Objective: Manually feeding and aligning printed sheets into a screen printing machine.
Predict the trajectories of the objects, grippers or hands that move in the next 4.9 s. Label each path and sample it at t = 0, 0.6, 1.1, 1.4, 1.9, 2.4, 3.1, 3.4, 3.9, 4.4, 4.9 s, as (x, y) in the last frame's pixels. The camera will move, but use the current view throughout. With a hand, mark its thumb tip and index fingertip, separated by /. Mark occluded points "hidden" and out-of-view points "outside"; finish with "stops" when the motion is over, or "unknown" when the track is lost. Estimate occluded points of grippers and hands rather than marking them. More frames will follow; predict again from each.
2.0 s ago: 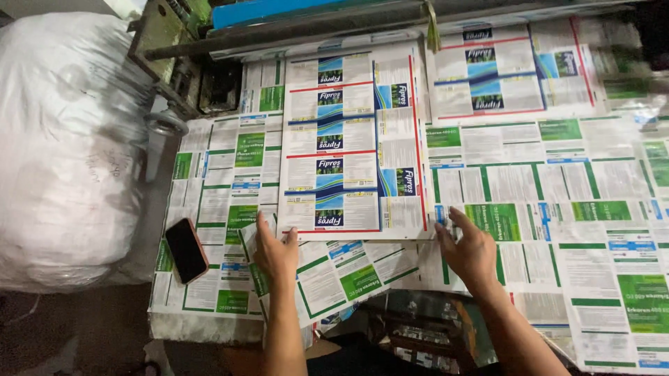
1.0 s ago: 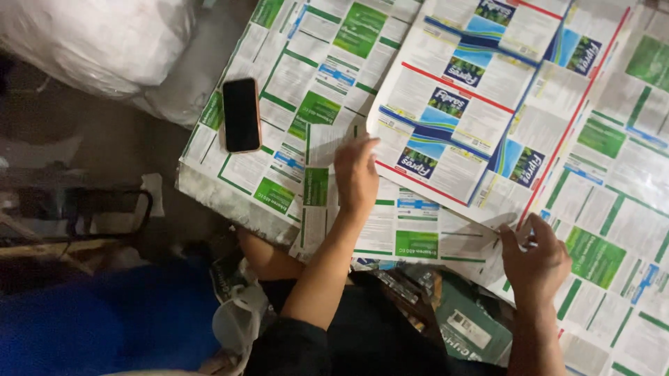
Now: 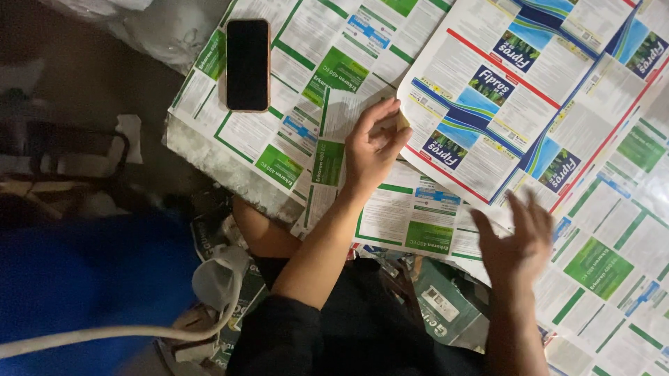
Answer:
bunch of Fipros label sheets: (533, 89) (507, 88) (514, 88) (519, 94) (629, 78) outside outside outside outside outside outside
Fipros printed label sheet: hidden hidden hidden hidden hidden (650, 164) (650, 164) (650, 164) outside outside outside
left hand: (407, 131)/(393, 99) (410, 132)/(390, 96) (392, 147)/(370, 103) (396, 144)/(388, 120) (413, 154)/(401, 109) (497, 252)/(494, 186) (552, 275)/(570, 241) (495, 239)/(505, 200) (486, 198)/(490, 181) (503, 199)/(496, 172) (508, 196)/(501, 177)
right hand: (475, 210)/(506, 199) (396, 151)/(405, 136) (432, 141)/(435, 157) (442, 147)/(441, 158) (454, 171)/(450, 159) (534, 319)/(523, 285) outside outside outside outside outside

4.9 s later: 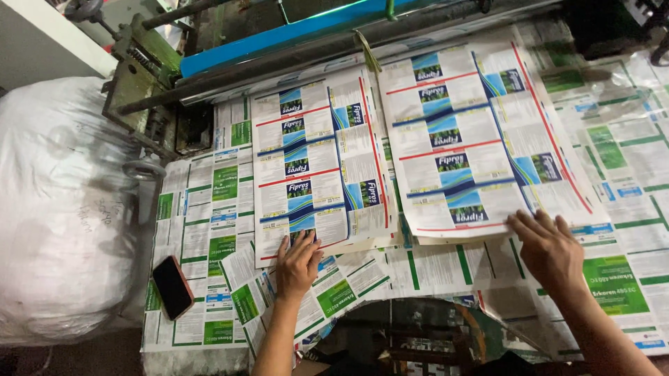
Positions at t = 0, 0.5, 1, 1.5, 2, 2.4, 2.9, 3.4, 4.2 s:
Fipros printed label sheet: (478, 136) (491, 117) (521, 98) outside stops
Fipros printed label sheet: (319, 169) (318, 169) (320, 174) (323, 158) (316, 169) (319, 158) (318, 136) outside outside
Fipros printed label sheet: hidden hidden hidden (360, 224) (360, 224) (360, 224) (360, 224) (360, 224) (331, 181)
left hand: (321, 251)/(318, 243) (319, 251)/(317, 242) (318, 252)/(318, 243) (294, 235)/(295, 234) (295, 254)/(301, 248) (294, 245)/(300, 239) (298, 209)/(297, 203) (324, 269)/(321, 250) (317, 255)/(319, 243)
right hand: (530, 235)/(510, 219) (528, 210)/(512, 194) (512, 183)/(503, 161) (507, 182)/(507, 171) (505, 180)/(511, 175) (512, 181)/(513, 182) (513, 183)/(519, 170) (495, 215)/(494, 210) (498, 255)/(490, 215)

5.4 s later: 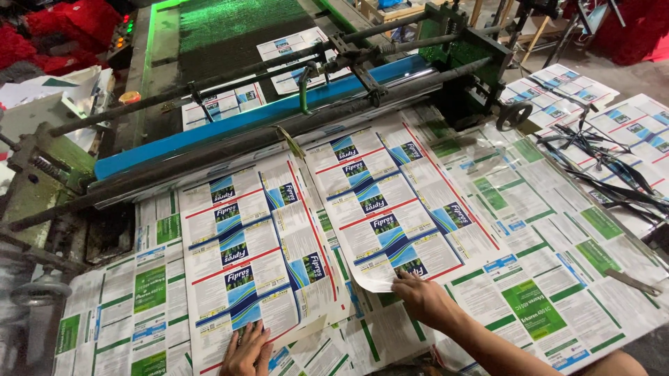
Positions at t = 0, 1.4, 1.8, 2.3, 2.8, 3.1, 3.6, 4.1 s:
Fipros printed label sheet: (402, 196) (378, 206) (368, 194) (366, 173) (346, 157) stops
Fipros printed label sheet: (256, 261) (230, 264) (233, 259) (242, 256) (221, 248) (230, 261) (234, 240) (252, 230)
left hand: (267, 343)/(267, 331) (267, 342)/(263, 330) (267, 341)/(264, 331) (267, 340)/(264, 330) (243, 316)/(238, 318) (243, 342)/(252, 336) (234, 326)/(244, 313) (259, 308)/(257, 298)
right hand: (403, 294)/(391, 286) (412, 282)/(395, 271) (395, 269)/(379, 257) (383, 251)/(366, 231) (381, 249)/(376, 232) (379, 249)/(377, 233) (384, 249)/(379, 237) (381, 249)/(379, 239)

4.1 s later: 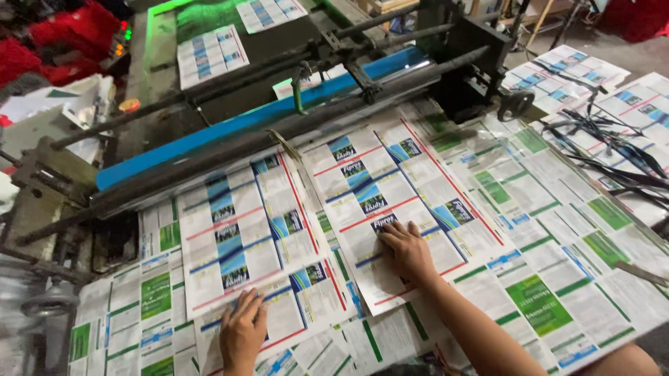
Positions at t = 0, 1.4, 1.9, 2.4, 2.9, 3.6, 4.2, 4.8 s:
Fipros printed label sheet: (249, 232) (205, 121) stops
Fipros printed label sheet: hidden (396, 203) (369, 207) (366, 215) (368, 201) (366, 186) (309, 79) (309, 79)
Fipros printed label sheet: (287, 313) (287, 313) (287, 313) (287, 313) (287, 313) (287, 313) (287, 313) (256, 256)
left hand: (262, 308)/(259, 297) (289, 344)/(276, 311) (285, 347)/(274, 317) (290, 347)/(275, 320) (294, 346)/(277, 322) (296, 347)/(279, 322) (295, 339)/(279, 307) (274, 341)/(275, 314)
right hand: (383, 246)/(381, 235) (406, 279)/(403, 270) (416, 259)/(410, 255) (420, 282)/(401, 274) (404, 273)/(391, 261) (396, 257)/(383, 245) (390, 245)/(388, 230) (386, 247)/(389, 225)

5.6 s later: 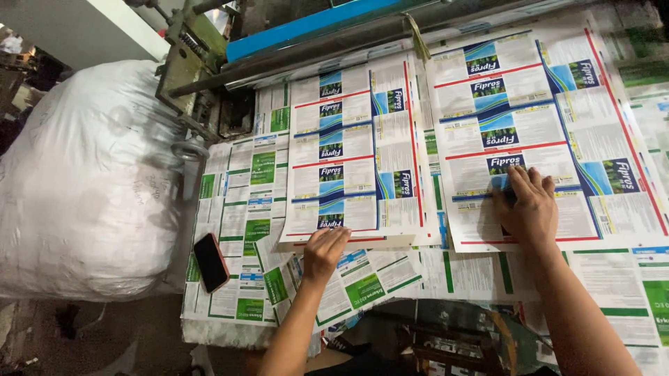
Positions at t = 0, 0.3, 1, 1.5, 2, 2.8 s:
bunch of Fipros label sheets: (535, 141) (535, 141) (535, 141) (535, 141) (532, 137) (519, 151)
Fipros printed label sheet: (355, 155) (355, 141) (387, 107) stops
left hand: (342, 236)/(348, 230) (340, 223)/(345, 219) (364, 210)/(361, 198) (389, 248)/(380, 222) (386, 237)/(379, 220) (386, 238)/(375, 223)
right hand: (495, 189)/(510, 167) (493, 190)/(509, 168) (492, 189)/(502, 178) (508, 204)/(511, 189) (504, 239)/(509, 218) (536, 224)/(523, 225)

